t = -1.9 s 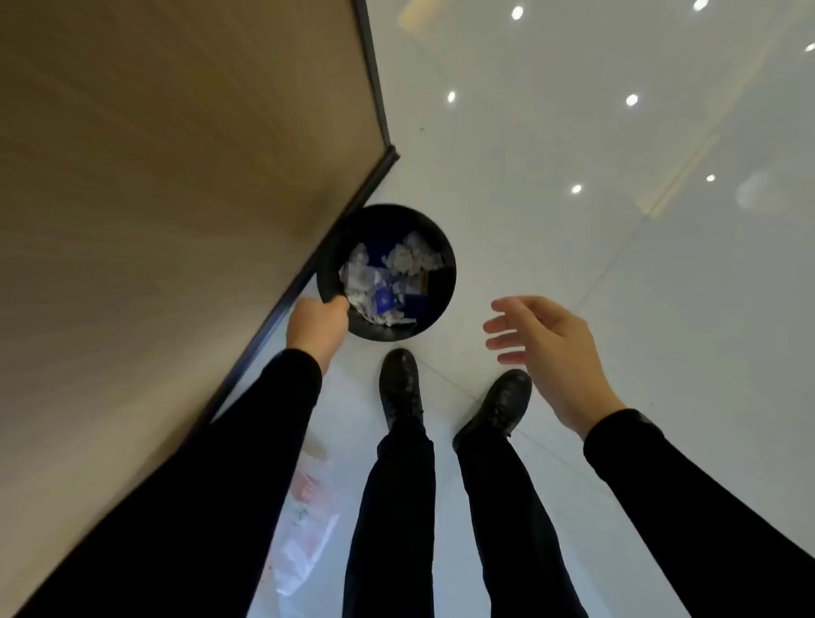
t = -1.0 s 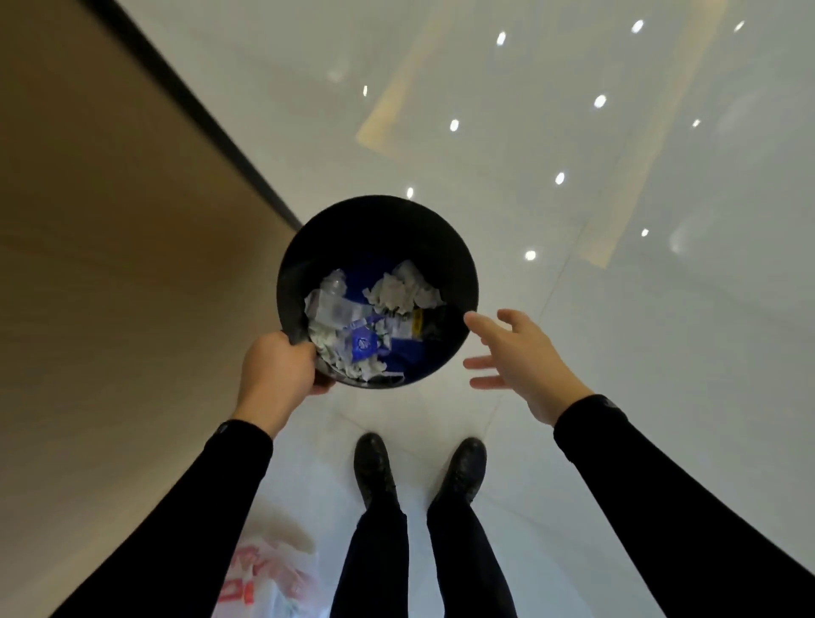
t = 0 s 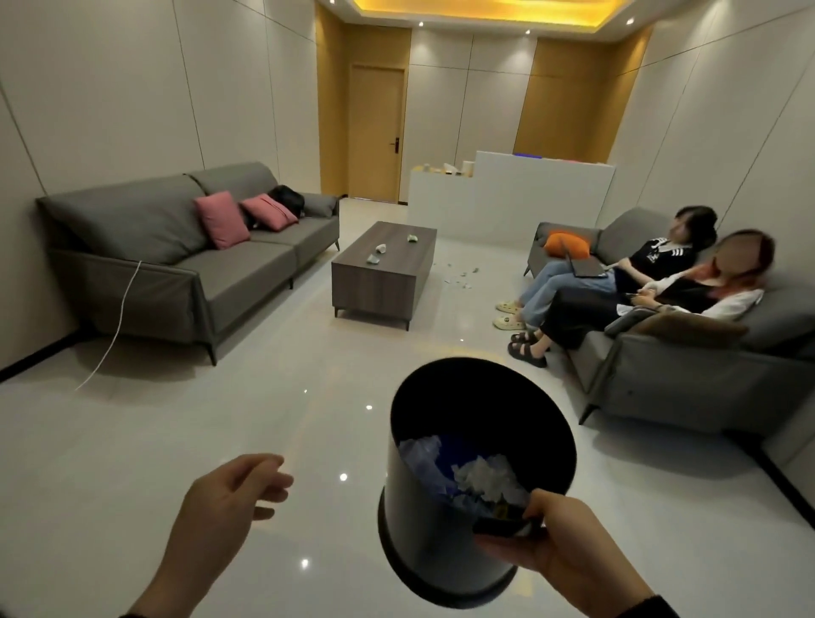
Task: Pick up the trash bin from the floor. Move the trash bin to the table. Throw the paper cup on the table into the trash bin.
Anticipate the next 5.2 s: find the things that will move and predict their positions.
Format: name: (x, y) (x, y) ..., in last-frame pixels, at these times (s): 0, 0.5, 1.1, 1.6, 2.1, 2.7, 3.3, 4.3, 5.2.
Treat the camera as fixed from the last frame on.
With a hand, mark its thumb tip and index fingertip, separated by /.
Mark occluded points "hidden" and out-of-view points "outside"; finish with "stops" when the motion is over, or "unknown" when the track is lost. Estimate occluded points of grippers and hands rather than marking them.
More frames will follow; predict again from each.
black round trash bin: (476, 478) (458, 365) (456, 290) (456, 254) (456, 230) (456, 228) (449, 248) (444, 295) (448, 295)
left hand: (270, 467)/(284, 470) (336, 318)/(344, 316) (388, 247)/(394, 248) (395, 223)/(400, 224) (417, 204)/(420, 203) (427, 205)/(430, 204) (428, 227)/(431, 225) (431, 265)/(433, 265) (390, 248)/(392, 247)
right hand: (519, 519)/(508, 498) (471, 367)/(469, 360) (466, 286)/(461, 284) (462, 249)/(458, 246) (461, 224)/(457, 226) (465, 222)/(462, 223) (458, 241)/(456, 240) (455, 286)/(452, 289) (399, 240)/(398, 238)

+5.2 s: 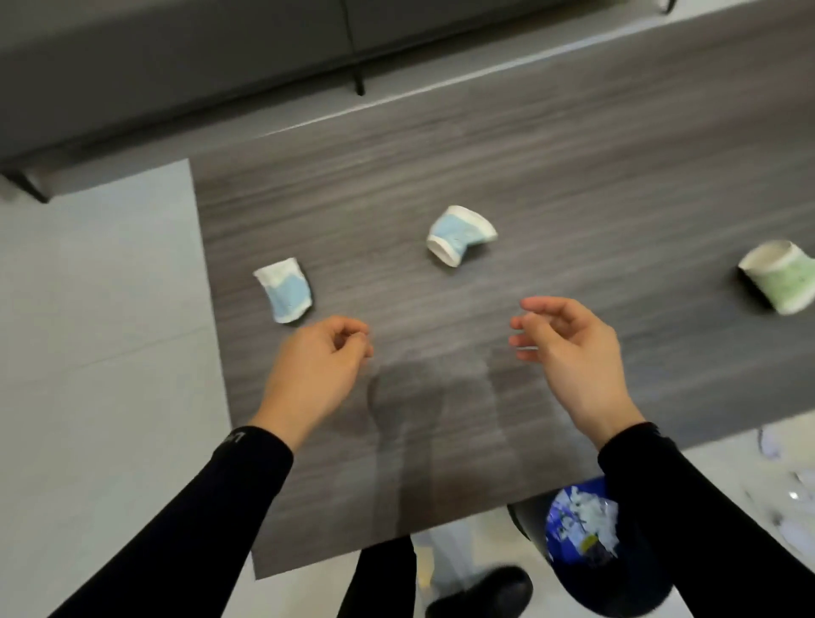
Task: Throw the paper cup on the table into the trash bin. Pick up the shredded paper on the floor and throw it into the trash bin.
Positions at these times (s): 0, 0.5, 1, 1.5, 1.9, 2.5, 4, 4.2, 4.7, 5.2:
black round trash bin: (596, 545) (596, 545) (596, 545) (596, 545) (596, 545) (596, 545) (596, 545) (596, 545) (631, 548) outside
flattened blue and white paper cup: (285, 291) (299, 286) (363, 259) (550, 297) (687, 305) (649, 320) (629, 553) stops
bent blue and white paper cup: (458, 234) (458, 234) (446, 239) (565, 299) (691, 313) (658, 331) (636, 542) stops
green and white paper cup: (779, 275) (779, 275) (779, 275) (779, 275) (795, 279) (765, 283) outside stops
left hand: (359, 336)/(373, 339) (304, 282)/(275, 284) (372, 234)/(370, 243) (562, 283)/(585, 271) (692, 289)/(730, 265) (677, 306)/(669, 266) (636, 554)/(616, 526) (621, 541)/(607, 519) (640, 543)/(636, 528) outside
right hand: (525, 318)/(522, 307) (467, 262)/(494, 260) (448, 245)/(449, 243) (566, 298)/(560, 288) (789, 296)/outside (768, 288)/(795, 278) (652, 615)/(646, 608) outside outside/(616, 607) outside

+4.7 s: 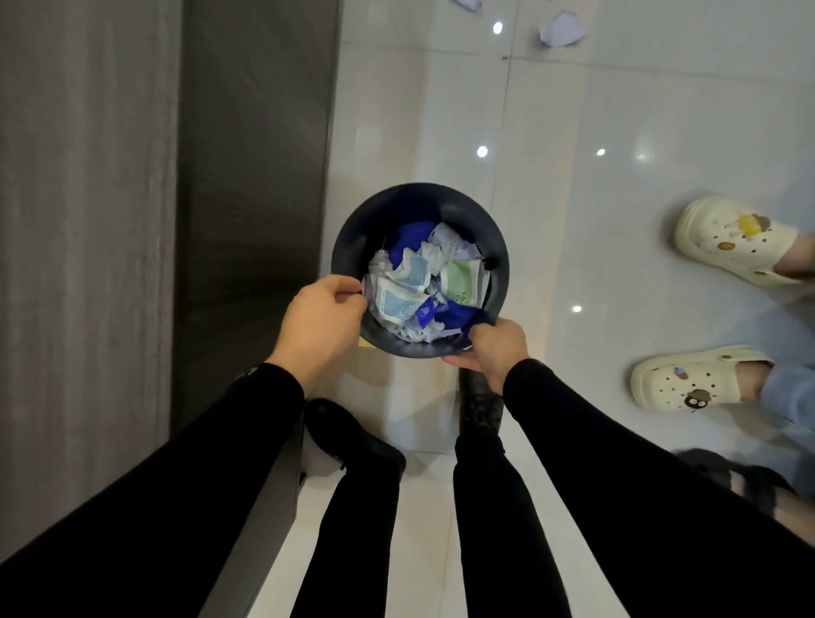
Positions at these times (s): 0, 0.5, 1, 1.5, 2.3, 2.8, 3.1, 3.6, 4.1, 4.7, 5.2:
black round trash bin: (420, 270) outside hidden hidden hidden hidden outside outside outside outside outside
right hand: (467, 340)/(459, 325) outside unknown

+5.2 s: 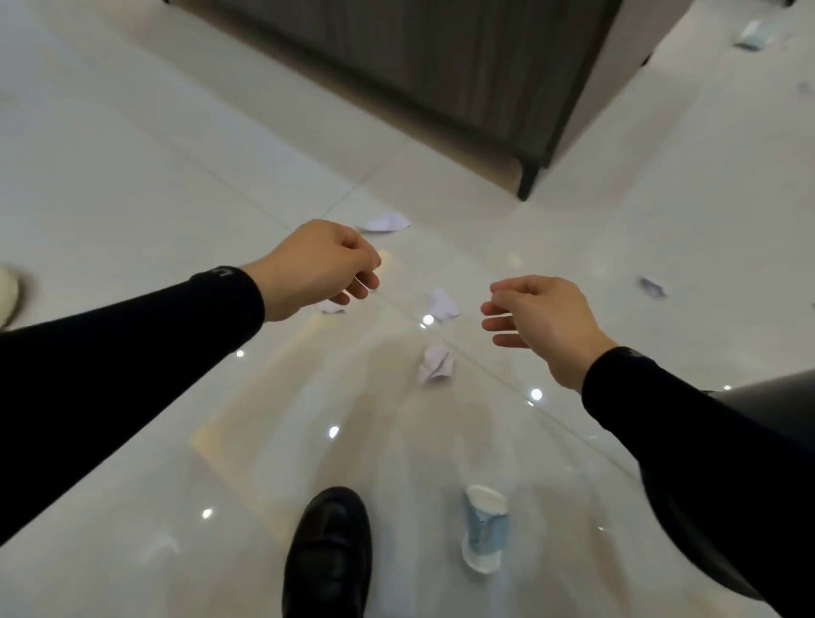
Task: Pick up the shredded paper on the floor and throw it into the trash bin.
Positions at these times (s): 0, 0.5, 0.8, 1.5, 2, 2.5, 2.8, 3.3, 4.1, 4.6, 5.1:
crushed blue and white paper cup: (484, 528) (484, 528) (484, 528) (484, 528) (484, 528) (484, 528) (484, 528) (484, 528) (484, 528) (486, 538) (522, 440)
small square paper scrap: (331, 307) (331, 307) (351, 298) (293, 270) (311, 236) (394, 234) (401, 251) (407, 274) (448, 376) (403, 486) (443, 447)
crumpled paper scrap: (436, 363) (436, 363) (439, 353) (431, 304) (373, 270) (445, 291) (483, 309) (543, 343) (617, 378) (595, 397) (588, 392)
flat paper scrap: (442, 305) (442, 305) (442, 305) (434, 302) (357, 283) (419, 301) (454, 311) (511, 335) (593, 386) (565, 400) (551, 394)
long crumpled paper scrap: (288, 265) (288, 265) (288, 265) (296, 270) (328, 261) (399, 244) (406, 258) (406, 284) (444, 387) (391, 493) (437, 452)
narrow paper scrap: (359, 270) (359, 270) (359, 270) (359, 270) (355, 257) (422, 273) (468, 294) (524, 321) (597, 366) (582, 383) (572, 376)
leaf-shaped paper scrap: (385, 223) (385, 223) (385, 223) (385, 223) (385, 223) (404, 218) (398, 219) (421, 270) (511, 365) (465, 531) (623, 422)
left hand: (371, 259)/(380, 270) (314, 294)/(312, 280) (354, 306)/(346, 287) (301, 275)/(298, 260) (325, 240)/(324, 238) (398, 221)/(386, 231) (398, 241)/(395, 242) (409, 265)/(405, 257) (502, 361)/(503, 360) (459, 516)/(522, 519) (525, 432)/(522, 424)
right hand: (500, 294)/(489, 293) (422, 342)/(444, 331) (417, 360)/(435, 345) (433, 309)/(425, 293) (359, 270)/(369, 277) (431, 288)/(431, 279) (469, 303)/(468, 307) (527, 331)/(525, 340) (612, 377)/(600, 389) (586, 393)/(582, 398) (571, 394)/(557, 399)

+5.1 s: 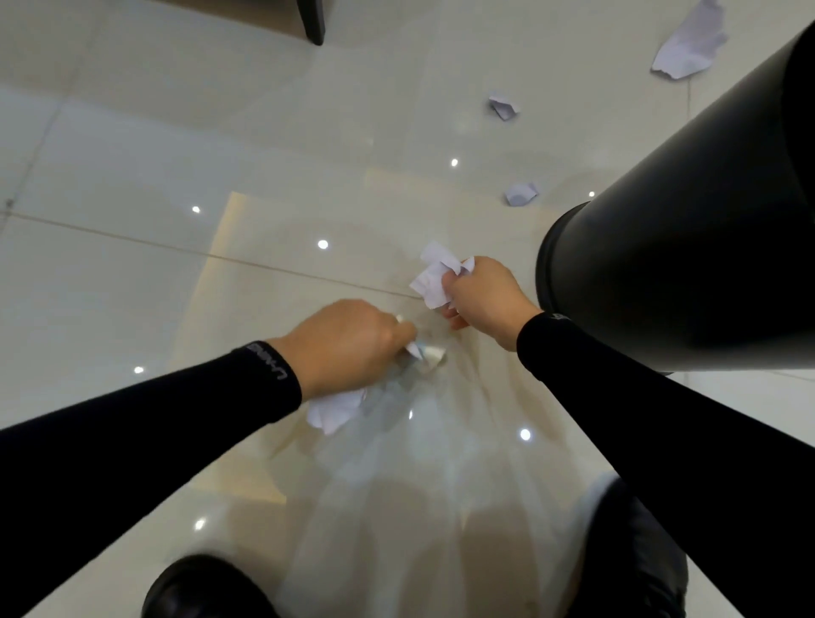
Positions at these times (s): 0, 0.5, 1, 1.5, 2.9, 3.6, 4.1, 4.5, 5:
black round trash bin: (694, 242) (694, 242) (694, 242) (645, 235) outside stops
crushed blue and white paper cup: (420, 348) outside outside outside stops
small square paper scrap: (334, 405) outside outside hidden hidden hidden hidden hidden hidden
crumpled paper scrap: (465, 265) outside outside hidden hidden hidden hidden hidden hidden
flat paper scrap: (430, 285) outside outside hidden hidden hidden hidden hidden hidden
long crumpled paper scrap: (334, 412) (609, 25) outside (795, 255) hidden hidden hidden hidden hidden
narrow paper scrap: (441, 256) outside outside hidden hidden hidden hidden hidden hidden
leaf-shaped paper scrap: (505, 298) outside hidden hidden hidden hidden hidden hidden hidden
small folded paper scrap: (503, 108) (503, 108) (503, 108) (503, 108) (503, 108) (503, 108) (514, 59) (551, 36) (559, 38)
small crumpled paper scrap: (520, 194) (520, 194) (520, 194) (520, 194) (520, 194) (520, 194) (517, 189) (570, 148) (630, 102)
left hand: (413, 344)/(410, 335) outside outside outside outside (489, 136)/(510, 131) (497, 81)/(489, 83) (535, 50)/(529, 53) (546, 65)/(549, 47)
right hand: (449, 276)/(438, 287) outside outside outside outside (542, 157)/(539, 137) (541, 196)/(511, 195) (632, 109)/(614, 109) (644, 91)/(634, 96)

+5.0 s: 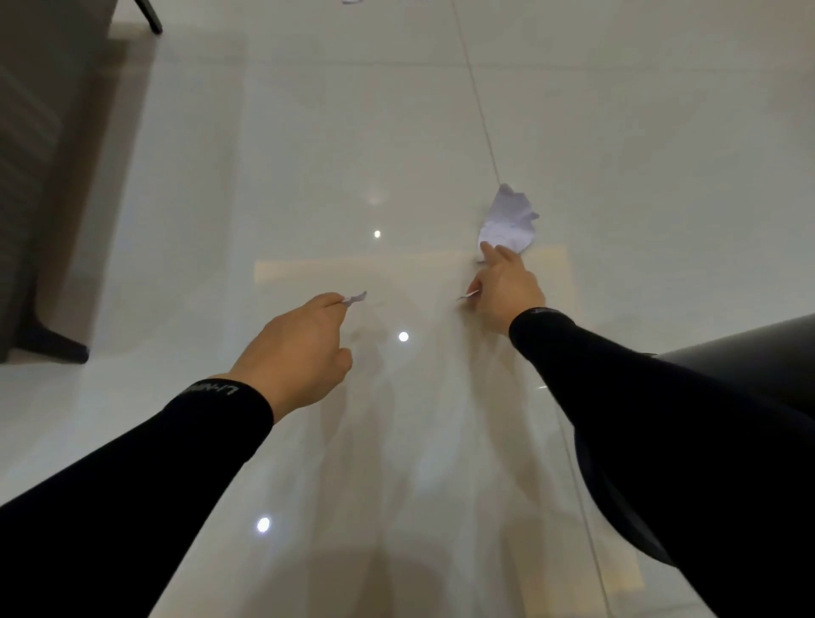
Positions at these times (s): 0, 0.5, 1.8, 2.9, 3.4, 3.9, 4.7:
black round trash bin: (719, 370) (719, 370) (719, 370) (715, 408) (617, 299) (520, 199) (515, 65)
small folded paper scrap: (354, 298) (332, 291) (633, 151) hidden hidden hidden hidden
small crumpled paper scrap: (470, 294) (470, 294) (727, 84) hidden hidden hidden hidden
large torn paper scrap: (508, 220) (491, 242) (597, 241) hidden hidden hidden hidden
left hand: (344, 340)/(350, 302) (322, 330)/(326, 287) (594, 185)/(596, 173) (466, 213)/(474, 208) (409, 192)/(421, 187) (395, 77)/(397, 77) outside
right hand: (477, 290)/(472, 286) (481, 281)/(476, 278) (695, 142)/(670, 150) outside outside (753, 194)/(698, 178) outside

